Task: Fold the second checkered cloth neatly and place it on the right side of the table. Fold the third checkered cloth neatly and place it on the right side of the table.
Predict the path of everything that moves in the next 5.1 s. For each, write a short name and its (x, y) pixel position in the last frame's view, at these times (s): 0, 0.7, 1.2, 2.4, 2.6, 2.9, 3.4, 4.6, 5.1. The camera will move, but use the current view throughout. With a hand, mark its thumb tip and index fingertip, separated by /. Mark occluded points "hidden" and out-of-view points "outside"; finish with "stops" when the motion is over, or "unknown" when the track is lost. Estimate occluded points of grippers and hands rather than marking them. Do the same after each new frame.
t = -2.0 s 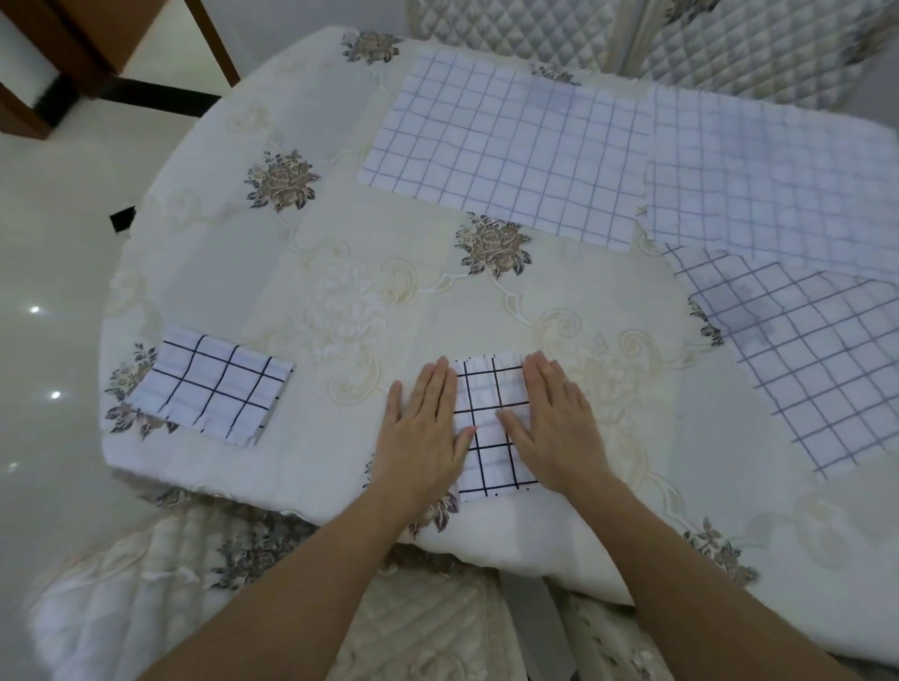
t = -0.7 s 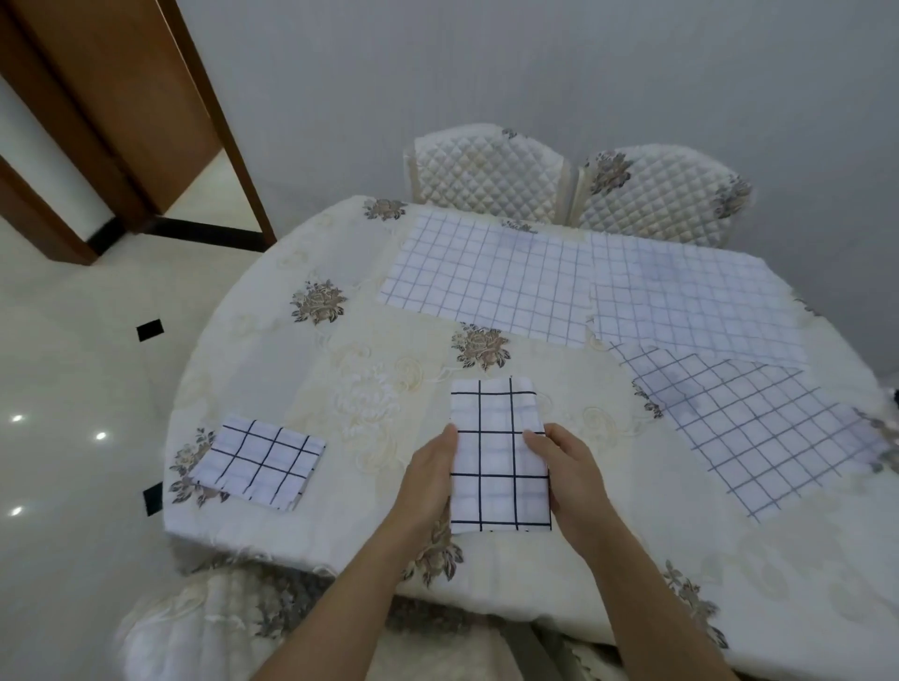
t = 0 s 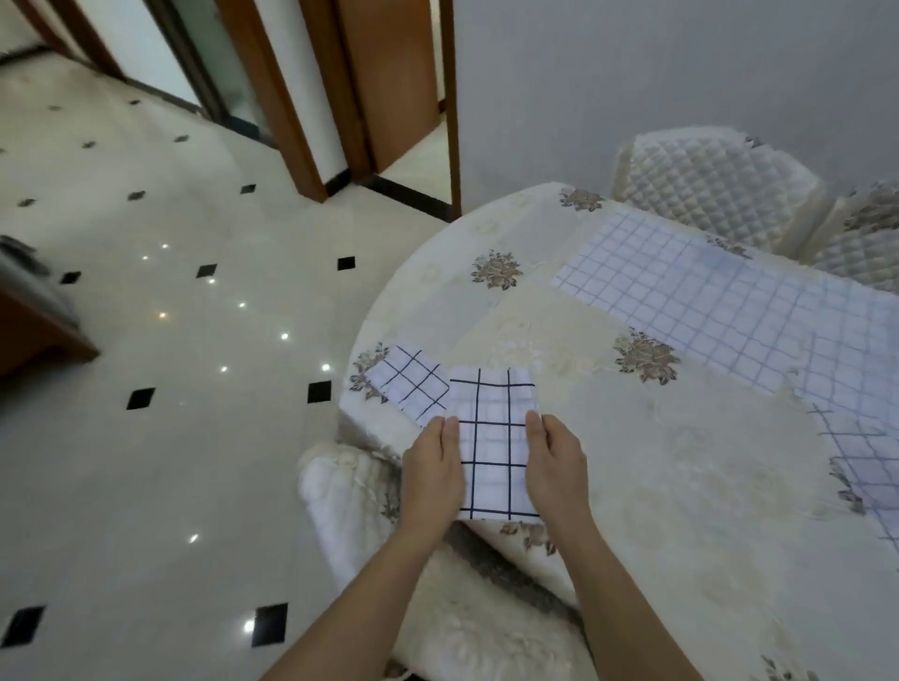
white checkered cloth: (494, 444) (103, 457) outside (271, 161) (311, 142) (347, 133) (399, 175) (465, 281) (474, 283)
left hand: (452, 419)/(457, 453) (68, 464)/(89, 487) outside (268, 162)/(272, 170) (317, 149)/(319, 155) (365, 147)/(364, 153) (432, 199)/(427, 207) (494, 313)/(490, 311) (501, 318)/(497, 313)
right hand: (532, 413)/(535, 452) (151, 411)/(160, 438) (51, 360)/(49, 382) (308, 171)/(300, 181) (348, 158)/(337, 168) (383, 162)/(368, 171) (423, 229)/(406, 229) (453, 342)/(446, 336) (464, 347)/(457, 347)

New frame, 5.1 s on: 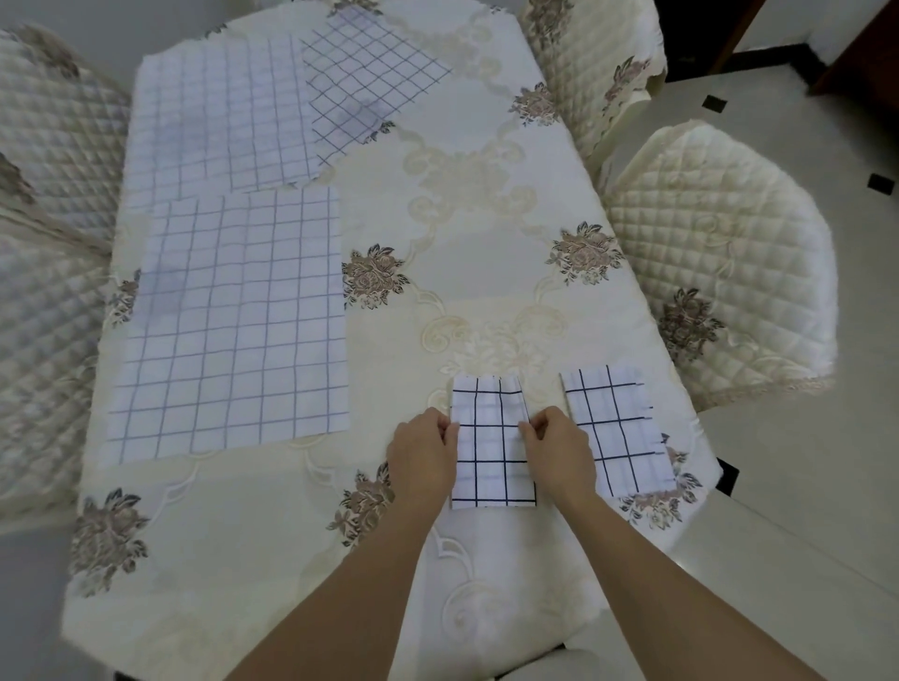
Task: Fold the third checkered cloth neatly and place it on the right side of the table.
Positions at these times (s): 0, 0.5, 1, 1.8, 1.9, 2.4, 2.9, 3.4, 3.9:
left hand: (452, 423)/(447, 437) (439, 427)/(426, 410) (431, 340)/(406, 288) (96, 641)/(42, 605) outside outside outside outside outside
right hand: (526, 423)/(531, 433) (542, 408)/(546, 409) (489, 344)/(496, 298) (183, 559)/(152, 509) (94, 644)/(55, 594) outside outside outside outside

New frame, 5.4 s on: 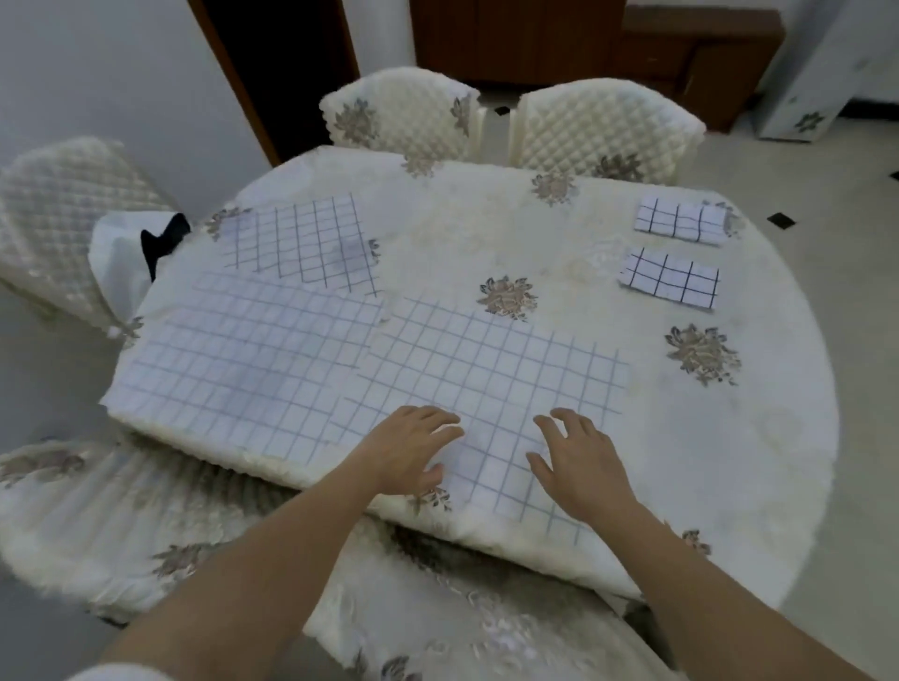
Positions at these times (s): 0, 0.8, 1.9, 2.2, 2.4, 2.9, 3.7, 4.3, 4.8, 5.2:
white checkered cloth: (480, 407) (480, 407) (480, 407) (493, 444) (496, 446) (482, 460) (475, 442) (473, 442) (475, 442) (481, 444)
left hand: (444, 468)/(460, 432) (420, 494)/(436, 463) (382, 475)/(404, 472) (372, 494)/(391, 499) (371, 490)/(395, 493) (393, 403)/(398, 404) (428, 431)/(428, 408) (499, 490)/(507, 446) (503, 488)/(512, 445) (420, 454)/(421, 413)
right hand: (532, 461)/(542, 428) (472, 511)/(486, 474) (559, 536)/(545, 513) (574, 580)/(552, 550) (592, 587)/(570, 551) (587, 459)/(572, 449) (578, 421)/(582, 396) (610, 495)/(617, 450) (583, 468)/(596, 449) (540, 457)/(561, 423)

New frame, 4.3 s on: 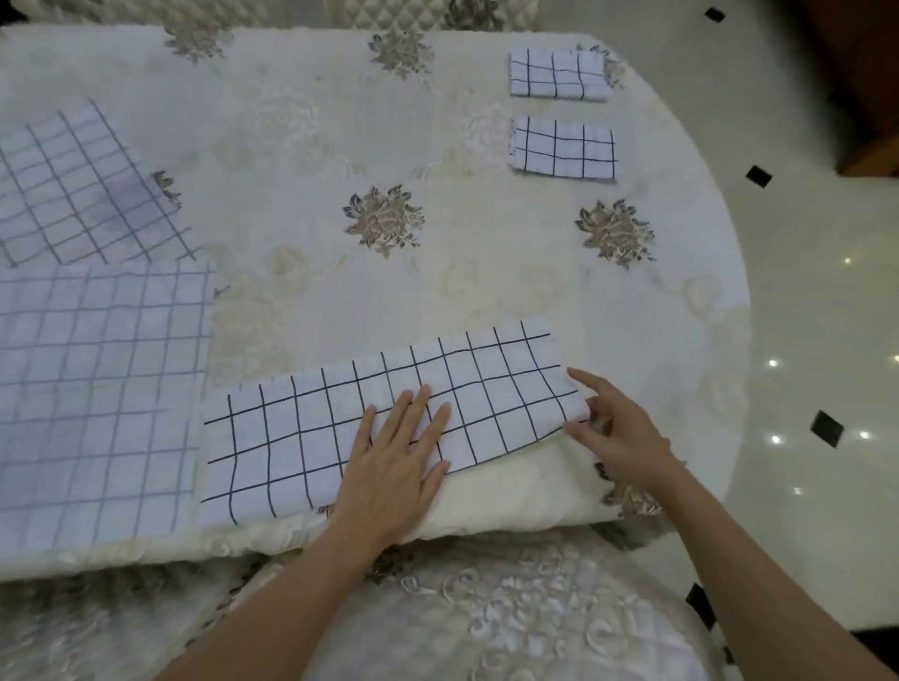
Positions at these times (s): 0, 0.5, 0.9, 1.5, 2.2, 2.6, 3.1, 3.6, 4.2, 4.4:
white checkered cloth: (393, 417) (397, 420) (405, 419) (405, 419) (405, 419) (405, 419) (435, 435) (446, 422) (507, 395) (466, 405)
left hand: (442, 462)/(437, 406) (447, 460)/(442, 403) (329, 456)/(314, 402) (380, 422)/(365, 373) (299, 431)/(273, 378) (459, 394)/(479, 365) (560, 391)/(592, 382) (577, 381)/(601, 376) (629, 291)/(631, 289) (569, 297)/(567, 296)
right hand: (565, 424)/(564, 372) (534, 408)/(540, 377) (478, 405)/(491, 356) (387, 410)/(397, 363) (518, 385)/(548, 334) (587, 438)/(610, 396) (572, 406)/(598, 409) (578, 398)/(585, 396) (675, 326)/(659, 329) (612, 334)/(600, 330)

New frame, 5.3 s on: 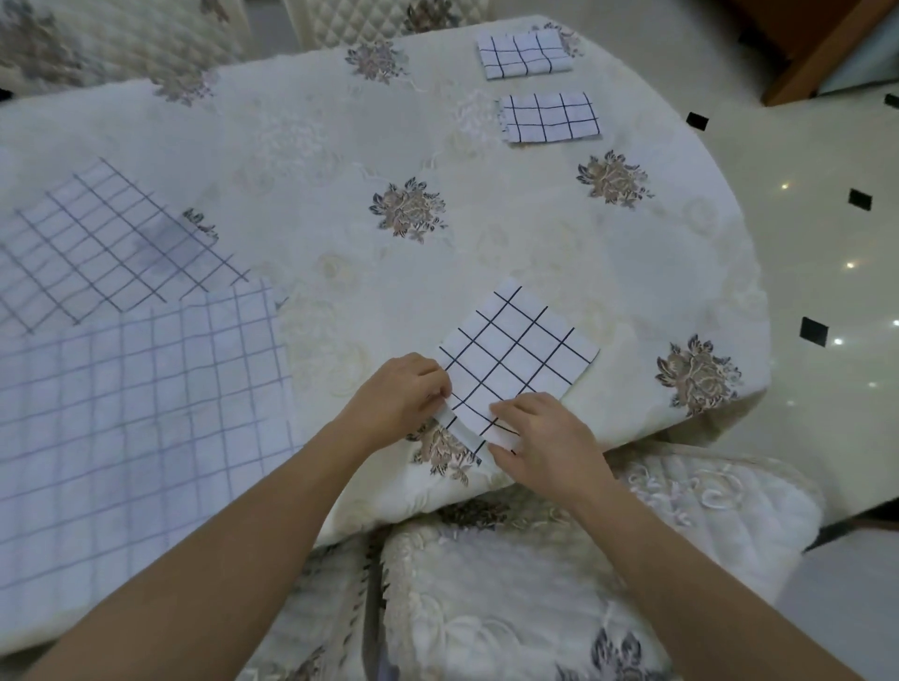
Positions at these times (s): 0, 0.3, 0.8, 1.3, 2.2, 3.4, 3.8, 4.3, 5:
left hand: (432, 399)/(441, 397) (438, 407)/(438, 407) (473, 393)/(467, 357) (479, 391)/(462, 348) (508, 376)/(469, 328) (526, 425)/(476, 365) (528, 426)/(478, 366) (503, 328)/(524, 309) (542, 306)/(556, 296)
right hand: (497, 462)/(498, 419) (504, 447)/(499, 417) (530, 359)/(539, 320) (518, 366)/(528, 326) (485, 340)/(496, 290) (508, 386)/(513, 329) (519, 361)/(531, 307) (578, 335)/(588, 318) (566, 331)/(581, 328)

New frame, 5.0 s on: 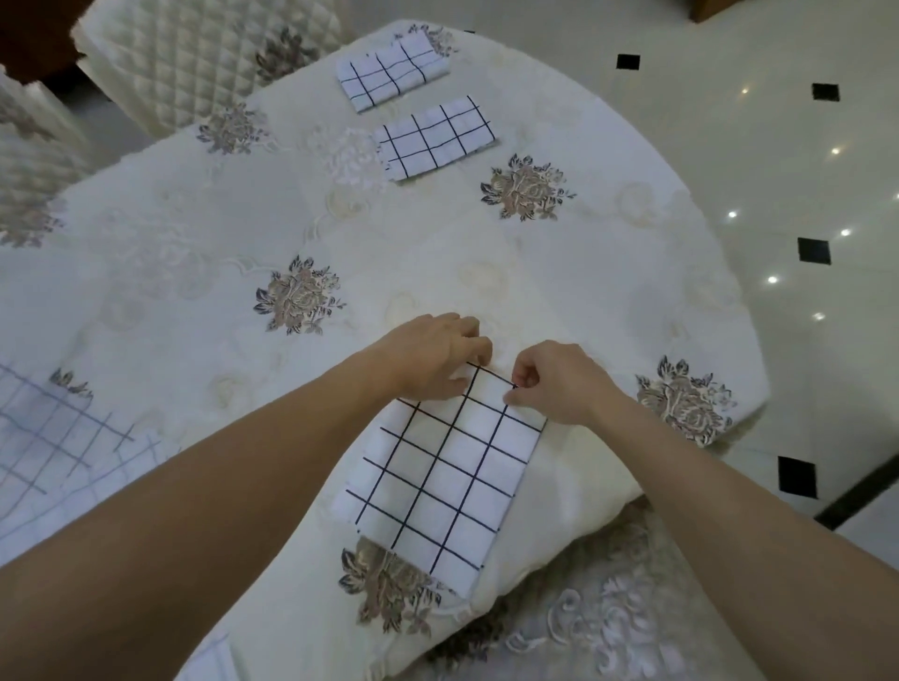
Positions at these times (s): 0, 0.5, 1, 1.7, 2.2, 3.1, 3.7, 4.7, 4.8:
white checkered cloth: (442, 475) (494, 393) (485, 432) (481, 434) (482, 435) (490, 431) (490, 431) (490, 431) (500, 439)
left hand: (469, 378)/(485, 356) (485, 302)/(486, 296) (446, 387)/(456, 384) (426, 459)/(429, 457) (434, 460)/(432, 461) (485, 436)/(484, 373) (459, 426)/(444, 364) stops
right hand: (506, 399)/(521, 393) (542, 314)/(541, 325) (532, 399)/(516, 386) (511, 489)/(513, 454) (526, 486)/(512, 467) (448, 433)/(467, 391) (490, 435)/(537, 379) (520, 448)/(550, 385) (535, 421)/(550, 383)

